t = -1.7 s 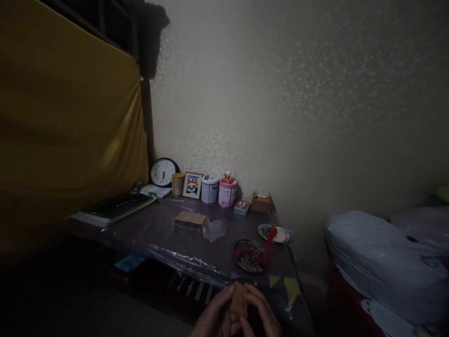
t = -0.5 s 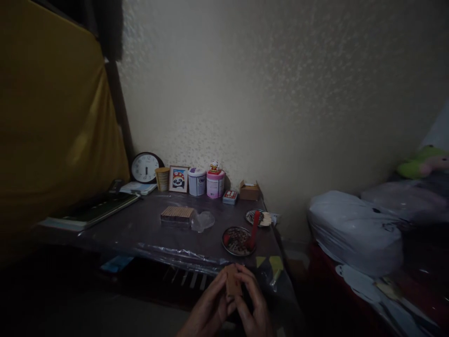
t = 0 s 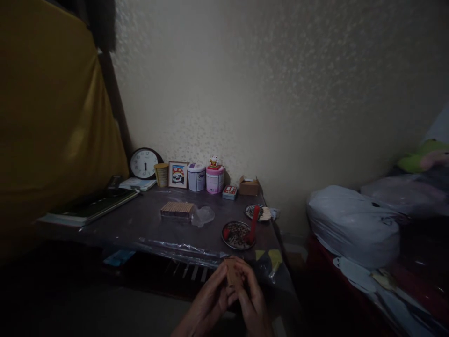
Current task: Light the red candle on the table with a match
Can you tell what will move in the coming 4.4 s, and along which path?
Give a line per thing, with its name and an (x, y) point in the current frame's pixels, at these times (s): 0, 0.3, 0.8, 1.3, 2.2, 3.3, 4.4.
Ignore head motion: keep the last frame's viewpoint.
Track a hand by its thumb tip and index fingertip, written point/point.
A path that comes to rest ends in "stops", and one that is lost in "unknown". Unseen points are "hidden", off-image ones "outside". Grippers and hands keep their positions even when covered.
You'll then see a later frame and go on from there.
small brown matchbox: (234, 275) (233, 273) (230, 279) (233, 290) (229, 292) (229, 295) (229, 296)
left hand: (227, 269)/(233, 260) (228, 267)/(234, 259) (227, 270)/(236, 268) (231, 277)/(241, 277) (227, 279)/(239, 281) (229, 280)/(241, 283) (230, 280)/(241, 280)
right hand: (236, 280)/(233, 266) (236, 280)/(234, 264) (244, 272)/(240, 270) (244, 275)/(242, 281) (241, 285)/(236, 287) (240, 288)/(238, 294) (243, 288)/(243, 297)

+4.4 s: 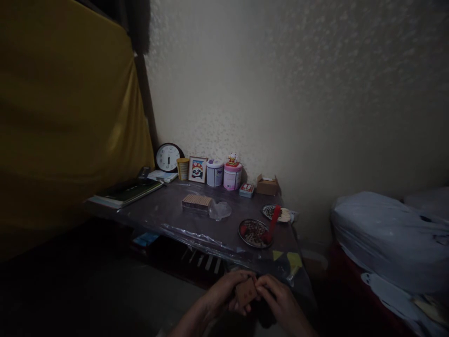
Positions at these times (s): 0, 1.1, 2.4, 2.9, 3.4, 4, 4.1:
small brown matchbox: (246, 291) (247, 296) (244, 278) (244, 278) (244, 278) (244, 272) (244, 272)
wooden matchstick: hidden hidden (262, 271) (264, 270) (262, 275) (254, 283) (254, 284)
left hand: (248, 276)/(256, 277) (248, 289)/(255, 276) (245, 272)/(244, 257) (246, 273)/(245, 258) (245, 273)/(245, 258) (244, 268)/(244, 254) (244, 266)/(243, 253)
right hand: (259, 286)/(258, 294) (260, 285)/(258, 292) (262, 277)/(262, 280) (263, 276)/(264, 279) (262, 275)/(263, 278) (258, 284)/(255, 284) (258, 285)/(254, 284)

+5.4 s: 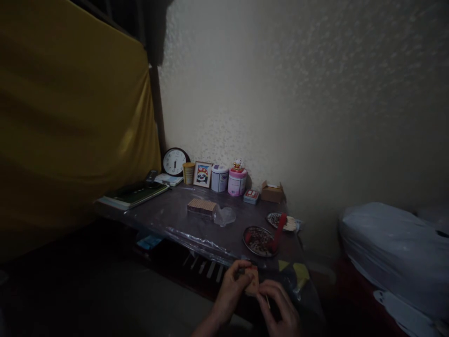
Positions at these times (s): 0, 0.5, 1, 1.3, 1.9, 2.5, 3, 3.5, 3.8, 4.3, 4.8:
small brown matchbox: (251, 281) (252, 283) (259, 282) (259, 280) (264, 281) (263, 278) stops
wooden matchstick: (267, 301) (268, 301) (277, 297) (274, 294) (273, 284) (270, 277) (270, 278) (272, 279) (271, 279) stops
left hand: (252, 275)/(250, 267) (254, 275)/(251, 271) (262, 289)/(259, 273) (259, 284)/(257, 272) (260, 284)/(261, 276) (259, 283)/(261, 275) (257, 285)/(258, 278) (259, 286)/(259, 272) (258, 283)/(257, 274) stops
right hand: (260, 296)/(260, 294) (262, 295)/(261, 294) (271, 291)/(270, 291) (270, 294)/(270, 288) (279, 290)/(275, 287) (282, 282)/(276, 280) (278, 283)/(273, 280) (280, 285)/(275, 281) (278, 284)/(274, 280) (276, 289)/(271, 280) (277, 289)/(272, 277)

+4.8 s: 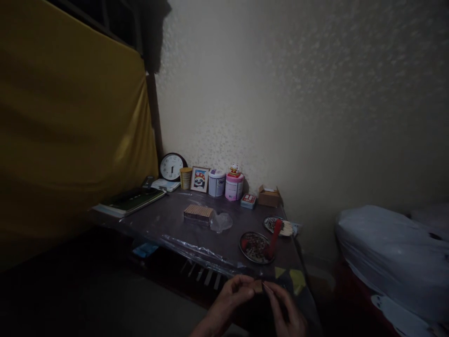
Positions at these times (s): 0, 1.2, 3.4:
small brown matchbox: (257, 286) (260, 284) (236, 285)
left hand: (252, 292)/(253, 283) (254, 285)/(255, 280) (234, 283)/(239, 283)
right hand: (272, 298)/(267, 286) (278, 290)/(274, 288) unknown

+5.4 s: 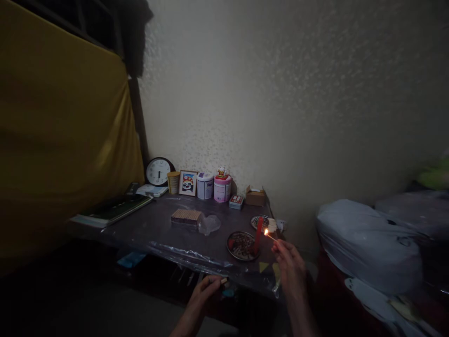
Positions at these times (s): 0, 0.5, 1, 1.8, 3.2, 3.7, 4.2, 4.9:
small brown matchbox: (222, 282) (223, 254) (219, 241) stops
wooden matchstick: (271, 238) (276, 224) (275, 218) (271, 218) (267, 219) stops
left hand: (218, 280)/(223, 283) (221, 254)/(224, 253) (219, 243)/(218, 240) (218, 245)/(219, 242) (220, 249)/(220, 242) (218, 244)/(220, 243) stops
right hand: (278, 245)/(279, 243) (284, 230)/(284, 229) (283, 223)/(283, 223) (278, 222)/(278, 222) (274, 223)/(273, 223) stops

